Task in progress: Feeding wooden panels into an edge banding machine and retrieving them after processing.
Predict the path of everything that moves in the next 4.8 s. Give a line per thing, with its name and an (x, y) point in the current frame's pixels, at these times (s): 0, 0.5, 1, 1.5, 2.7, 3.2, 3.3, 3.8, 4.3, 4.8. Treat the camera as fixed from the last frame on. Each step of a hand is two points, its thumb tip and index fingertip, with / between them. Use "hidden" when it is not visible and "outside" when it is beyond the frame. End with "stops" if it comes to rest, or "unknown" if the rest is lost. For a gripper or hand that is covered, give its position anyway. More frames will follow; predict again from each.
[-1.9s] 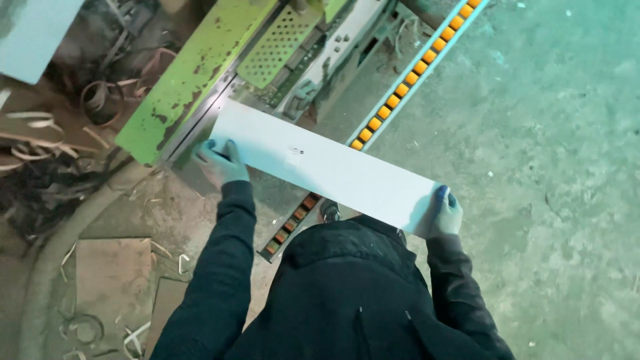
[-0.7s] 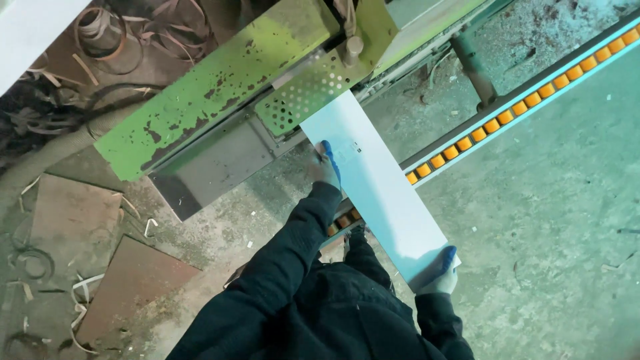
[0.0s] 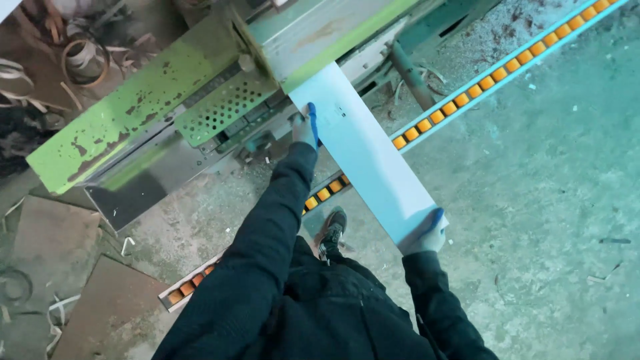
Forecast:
long white laminated panel: (364, 150) (407, 118) outside stops
left hand: (315, 106)/(314, 105) (375, 178)/(360, 147) (406, 145)/(397, 120) (445, 108)/(434, 83) (556, 30)/(539, 10) (596, 1)/outside outside outside outside outside
right hand: (441, 207)/(432, 210) (456, 201)/(446, 197) (502, 201)/(488, 194) (530, 193)/(513, 190) outside outside outside outside outside outside

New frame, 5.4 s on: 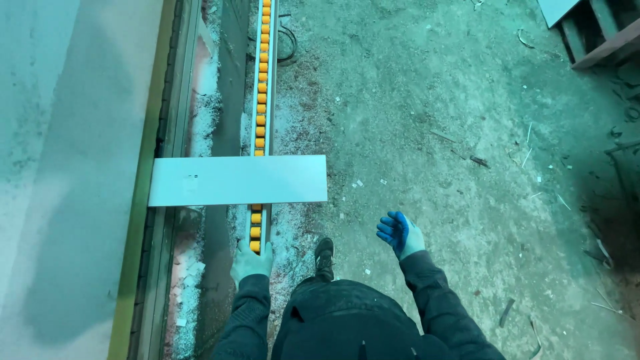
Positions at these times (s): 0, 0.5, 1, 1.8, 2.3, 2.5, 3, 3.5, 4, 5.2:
left hand: (269, 244)/(246, 243) (275, 196)/(250, 195) (277, 153)/(252, 153) (279, 118)/(257, 127) (278, 65)/(255, 68) (281, 50)/(259, 57) (284, 4)/(265, 10) outside/(270, 4) outside outside
right hand: (398, 212)/(388, 212) (382, 189)/(372, 192) (385, 144)/(376, 149) (426, 83)/(416, 88) (412, 62)/(403, 70) (411, 22)/(403, 30) outside outside outside outside

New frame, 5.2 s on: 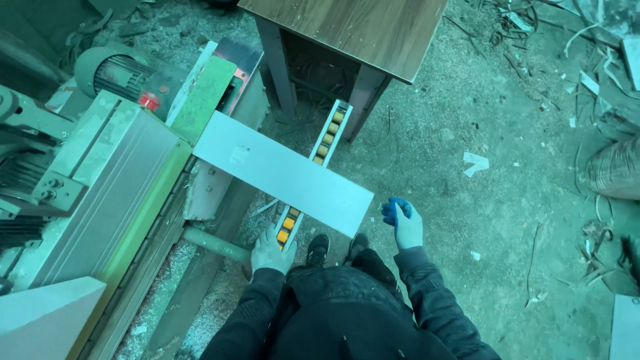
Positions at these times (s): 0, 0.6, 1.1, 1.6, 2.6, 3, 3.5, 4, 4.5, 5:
long white laminated panel: (281, 172) (296, 137) (308, 130) (310, 209) outside outside outside outside outside outside
left hand: (295, 241)/(272, 223) (314, 168)/(281, 161) (326, 240)/(329, 233) (346, 302)/(340, 300) outside outside outside outside outside unknown
right hand: (393, 201)/(391, 197) (351, 184)/(353, 178) (348, 193)/(351, 189) (329, 150)/(326, 159) outside outside outside outside outside outside

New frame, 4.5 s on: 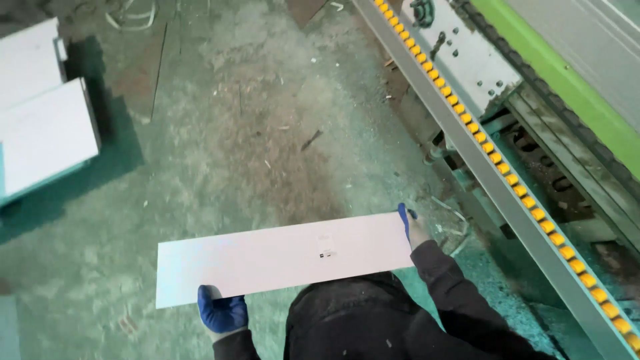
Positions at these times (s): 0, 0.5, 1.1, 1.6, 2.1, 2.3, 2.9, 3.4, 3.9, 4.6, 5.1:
long white laminated panel: (288, 257) (314, 57) (372, 16) outside outside outside (382, 50) (404, 45) (428, 79) (460, 225) (460, 225)
left hand: (203, 287)/(207, 273) (253, 26)/(257, 38) outside outside outside outside (403, 28)/(401, 39) (437, 15)/(433, 29) (436, 53)/(441, 56) (410, 71)/(428, 71) (426, 106)/(447, 104)
right hand: (402, 204)/(397, 219) (419, 95)/(425, 101) (422, 85)/(421, 92) (335, 53)/(328, 65) (335, 6)/(332, 13) (336, 14)/(333, 22) (338, 67)/(328, 84) (366, 74)/(358, 88) (380, 109)/(376, 124) (365, 131)/(366, 129) (397, 156)/(399, 155)

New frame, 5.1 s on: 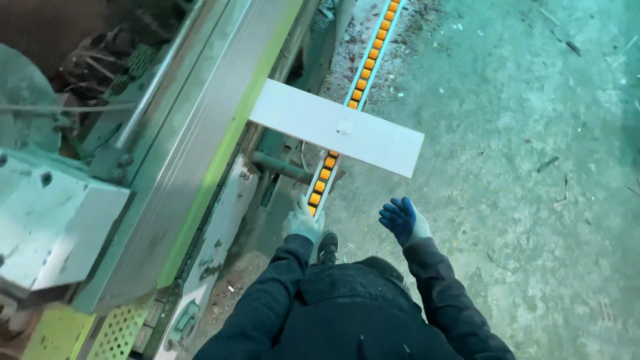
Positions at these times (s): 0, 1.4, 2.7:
left hand: (323, 214)/(302, 198) (352, 95)/(333, 100) outside
right hand: (403, 198)/(390, 199) (515, 117)/(500, 119) outside

